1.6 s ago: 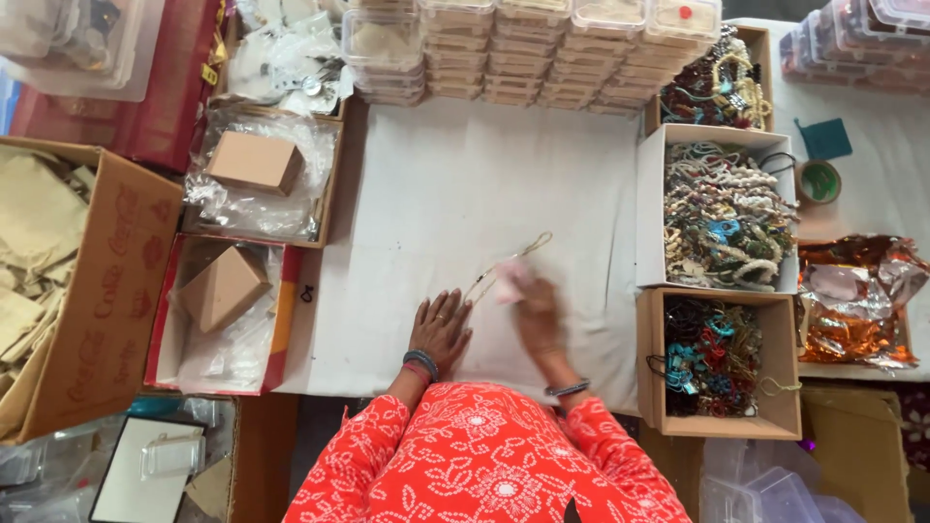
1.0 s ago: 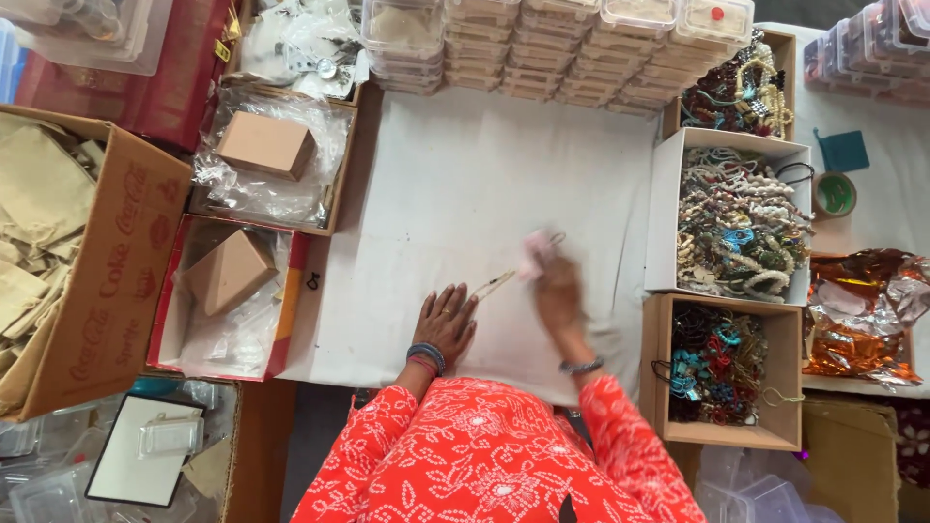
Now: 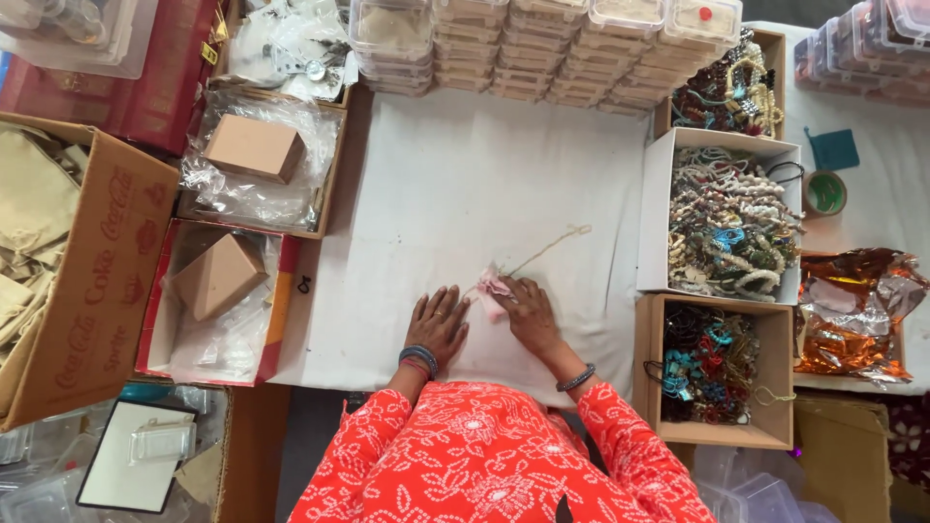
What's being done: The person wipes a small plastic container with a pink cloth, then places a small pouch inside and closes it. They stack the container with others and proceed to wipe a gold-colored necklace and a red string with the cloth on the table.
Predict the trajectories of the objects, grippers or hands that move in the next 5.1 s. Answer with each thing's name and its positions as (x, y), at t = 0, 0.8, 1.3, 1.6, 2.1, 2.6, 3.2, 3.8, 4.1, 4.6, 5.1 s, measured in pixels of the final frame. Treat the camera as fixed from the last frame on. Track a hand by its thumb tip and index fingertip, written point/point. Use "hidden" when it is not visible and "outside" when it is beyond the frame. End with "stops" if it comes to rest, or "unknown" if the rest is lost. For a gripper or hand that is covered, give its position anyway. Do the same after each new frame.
pink cloth: (493, 292) (569, 303) stops
thin gold-colored necklace: (530, 260) (526, 263) (514, 268) (512, 268) (525, 264) (511, 268) (511, 271) (514, 271) stops
left hand: (464, 326)/(466, 298) (464, 326)/(466, 297) (464, 327)/(466, 298) (465, 327)/(466, 298) (464, 325)/(466, 296) (465, 325)/(466, 297) (465, 325)/(467, 297) (466, 325)/(468, 296) (467, 306)/(460, 282) (467, 284)/(470, 278) (470, 292)/(475, 284)
right hand: (512, 310)/(491, 291) (530, 295)/(525, 285) (514, 269)/(513, 256) (508, 262)/(510, 257) (695, 310)/(699, 309) (513, 271)/(508, 262) (510, 269)/(508, 264) (520, 268)/(519, 265) (664, 298)/(667, 299) (688, 318)/(694, 308) (582, 254)/(581, 246)

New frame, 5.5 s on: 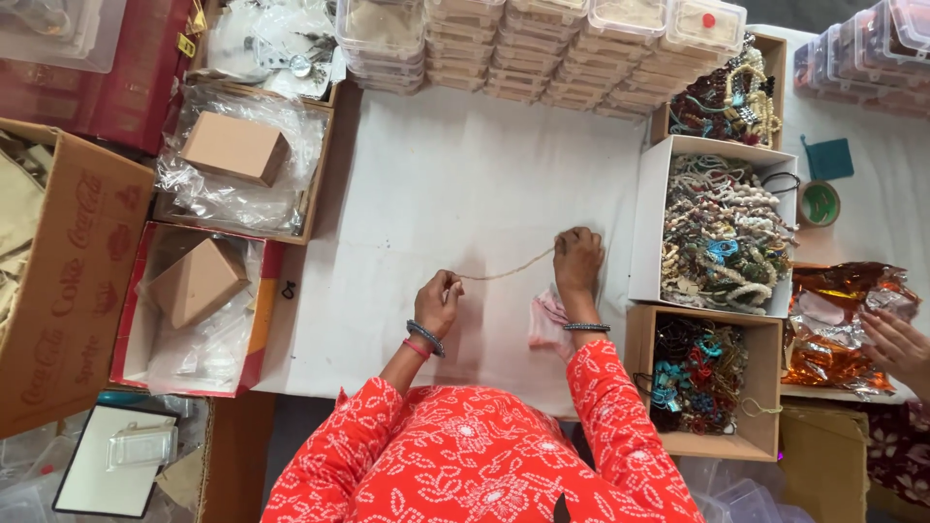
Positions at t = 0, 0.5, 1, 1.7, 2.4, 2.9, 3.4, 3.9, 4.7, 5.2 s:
thin gold-colored necklace: (509, 272) (508, 269) (514, 271) (508, 275) (502, 283) (497, 289) (488, 288) (465, 302) (506, 272) (501, 266)
left hand: (458, 282)/(457, 284) (476, 281)/(476, 284) (516, 294)/(515, 289) (498, 285)/(496, 289) (479, 268)/(506, 291) (454, 264)/(475, 270) (413, 274)/(439, 276) (407, 287)/(432, 291) (438, 280)/(457, 284) (436, 279)/(453, 283)
right hand: (557, 238)/(561, 235) (550, 266)/(548, 265) (523, 296)/(518, 293) (513, 303)/(514, 289) (510, 296)/(515, 295) (544, 286)/(547, 286) (507, 297)/(511, 295) (484, 282)/(482, 273) (564, 240)/(564, 239) (548, 235)/(550, 235)

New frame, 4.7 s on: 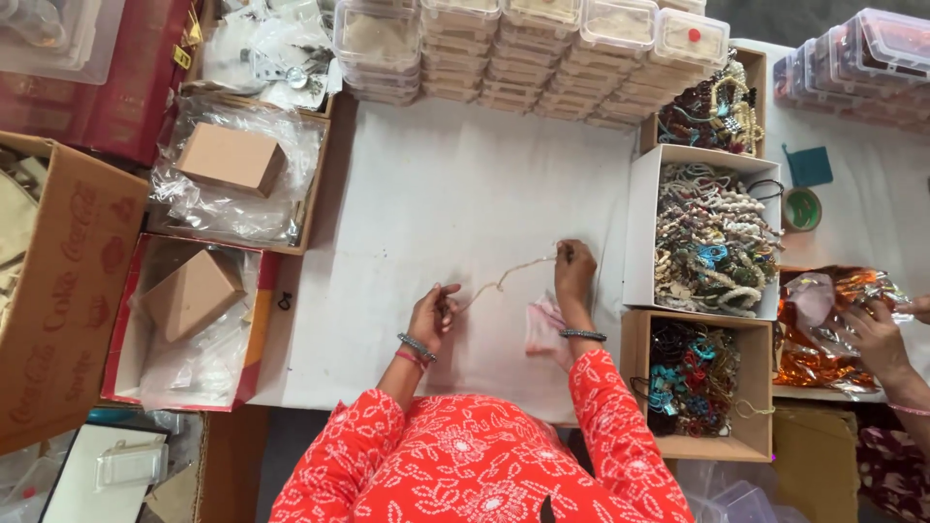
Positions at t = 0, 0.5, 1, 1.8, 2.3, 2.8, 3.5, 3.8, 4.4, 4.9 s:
thin gold-colored necklace: (504, 276) (499, 270) (537, 312) (734, 439) hidden hidden hidden hidden hidden hidden
red string necklace: hidden hidden hidden hidden hidden (744, 404) (767, 400) (568, 311) (479, 281) (479, 281)
left hand: (436, 285)/(456, 289) (434, 284)/(451, 288) (505, 275)/(522, 287) (615, 320)/(621, 319) (420, 305)/(432, 313) (427, 305)/(435, 316) stops
right hand: (561, 244)/(561, 243) (544, 239)/(546, 239) (577, 318)/(576, 314) (759, 452)/(761, 442) (734, 425)/(737, 421) (759, 420)/(757, 422) (777, 403)/(768, 400) (619, 315)/(615, 311) (555, 248)/(557, 248) (711, 336)/(713, 338)

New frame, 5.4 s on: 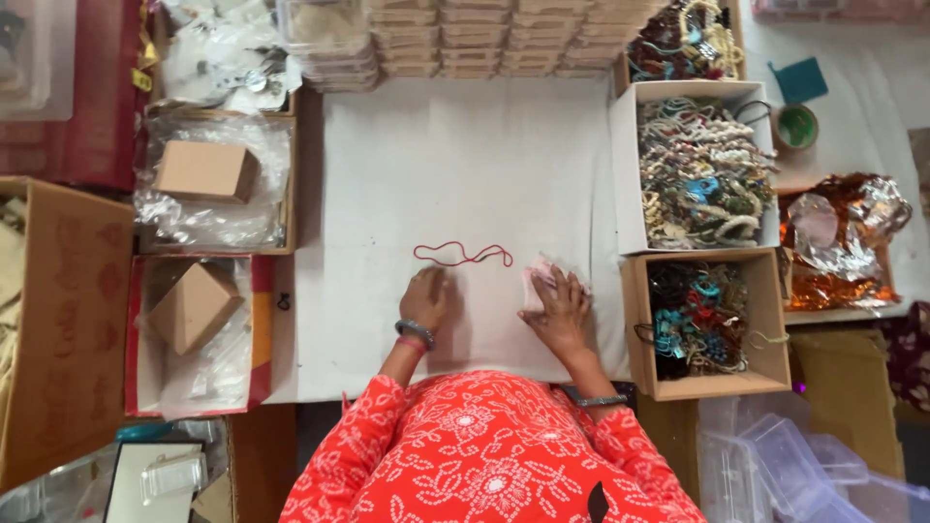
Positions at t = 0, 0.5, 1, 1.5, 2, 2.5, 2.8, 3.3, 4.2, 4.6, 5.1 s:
pink cloth: (549, 282) (458, 279) (479, 250) (527, 215) (544, 207) (505, 228) (563, 232) (563, 242) (562, 247) (565, 245) (551, 238)
red string necklace: (464, 256) (458, 250) (492, 242) (484, 253) (491, 247) (482, 251) (491, 246) (493, 246) (525, 214) (500, 230) (487, 245)
left hand: (441, 284)/(441, 269) (454, 308)/(446, 274) (451, 311)/(450, 282) (449, 310)/(448, 281) (446, 311)/(446, 281) (446, 310)/(446, 282) (447, 310)/(444, 279) (479, 261)/(480, 252) (520, 215)/(519, 205) (449, 289)/(446, 274) (453, 311)/(453, 283)
right hand: (525, 311)/(537, 278) (476, 284)/(469, 258) (486, 270)/(477, 249) (525, 237)/(518, 212) (540, 230)/(534, 206) (511, 248)/(498, 225) (562, 251)/(563, 218) (549, 265)/(560, 239) (551, 270)/(560, 243) (548, 267)/(560, 240) (544, 260)/(543, 241)

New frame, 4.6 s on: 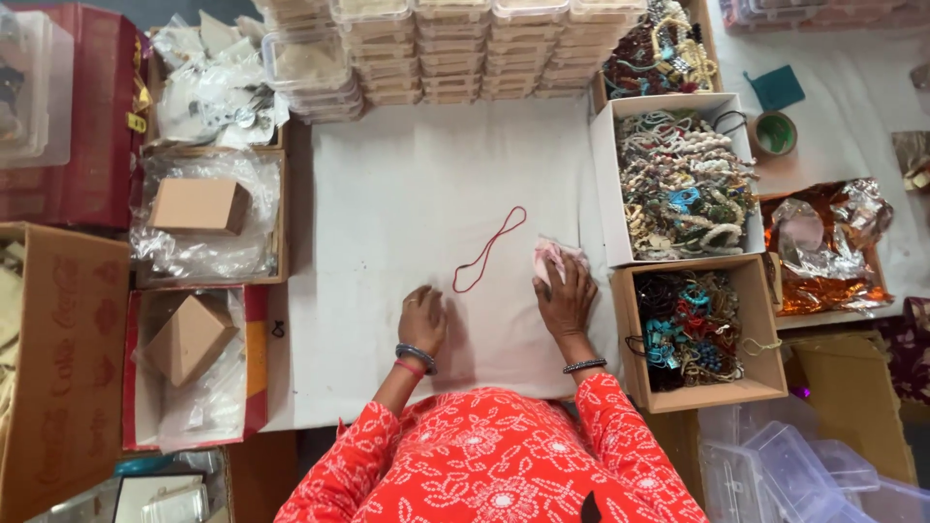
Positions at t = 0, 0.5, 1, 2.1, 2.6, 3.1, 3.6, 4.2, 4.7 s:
pink cloth: (557, 260) (539, 257) (500, 239) (449, 300) (445, 306) (519, 228) (518, 221) (541, 257) (541, 258)
red string necklace: (488, 250) (477, 265) (467, 280) (476, 266) (476, 270) (472, 278) (474, 274) (453, 290) (456, 291)
left hand: (442, 310)/(439, 296) (448, 332)/(446, 304) (438, 340)/(439, 315) (437, 339)/(435, 323) (436, 338)/(436, 315) (435, 338)/(436, 313) (434, 338)/(435, 314) (403, 300)/(398, 292) (414, 301)/(413, 295)
right hand: (538, 282)/(547, 256) (534, 275)/(531, 257) (509, 259)/(489, 239) (461, 319)/(447, 299) (473, 298)/(459, 281) (518, 252)/(510, 230) (526, 243)/(521, 218) (533, 284)/(536, 260) (533, 283)/(536, 259)

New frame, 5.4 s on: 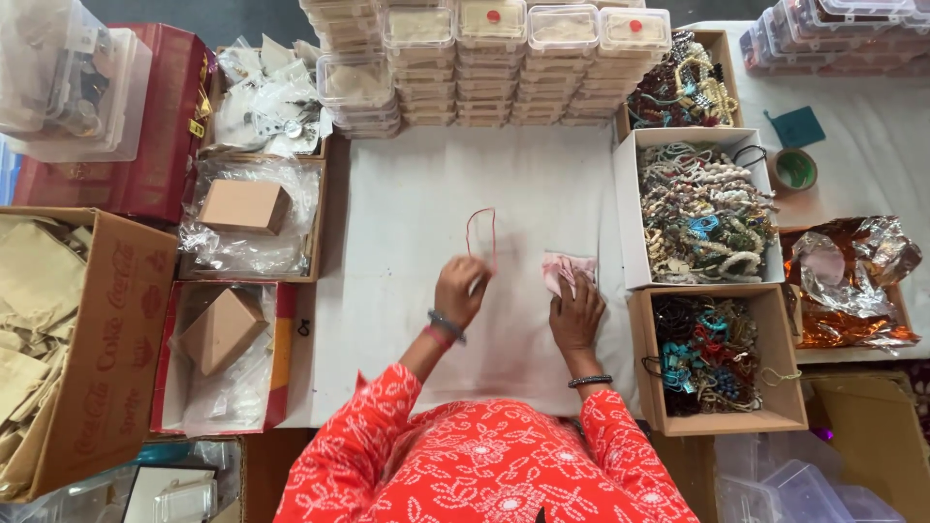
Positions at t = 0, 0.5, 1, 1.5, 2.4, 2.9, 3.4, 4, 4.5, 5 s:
pink cloth: (568, 272) (564, 268) (479, 287) (458, 316) (525, 246) (474, 294) (447, 327) (528, 258) (532, 252) (506, 254)
red string necklace: (481, 240) (470, 282) (466, 284) (485, 288) (484, 294) (481, 294) (488, 292) (482, 300) (484, 294) (475, 300)
left hand: (484, 276)/(486, 273) (446, 348)/(445, 324) (445, 353)/(448, 333) (445, 354)/(445, 342) (443, 353)/(447, 334) stops
right hand: (558, 297)/(564, 273) (558, 292)/(559, 268) (503, 298)/(480, 282) (477, 322)/(454, 311) (535, 268)/(517, 246) (494, 309)/(472, 295) (467, 341)/(446, 326) (535, 281)/(519, 264) (539, 273)/(526, 251) (517, 271)/(507, 250)

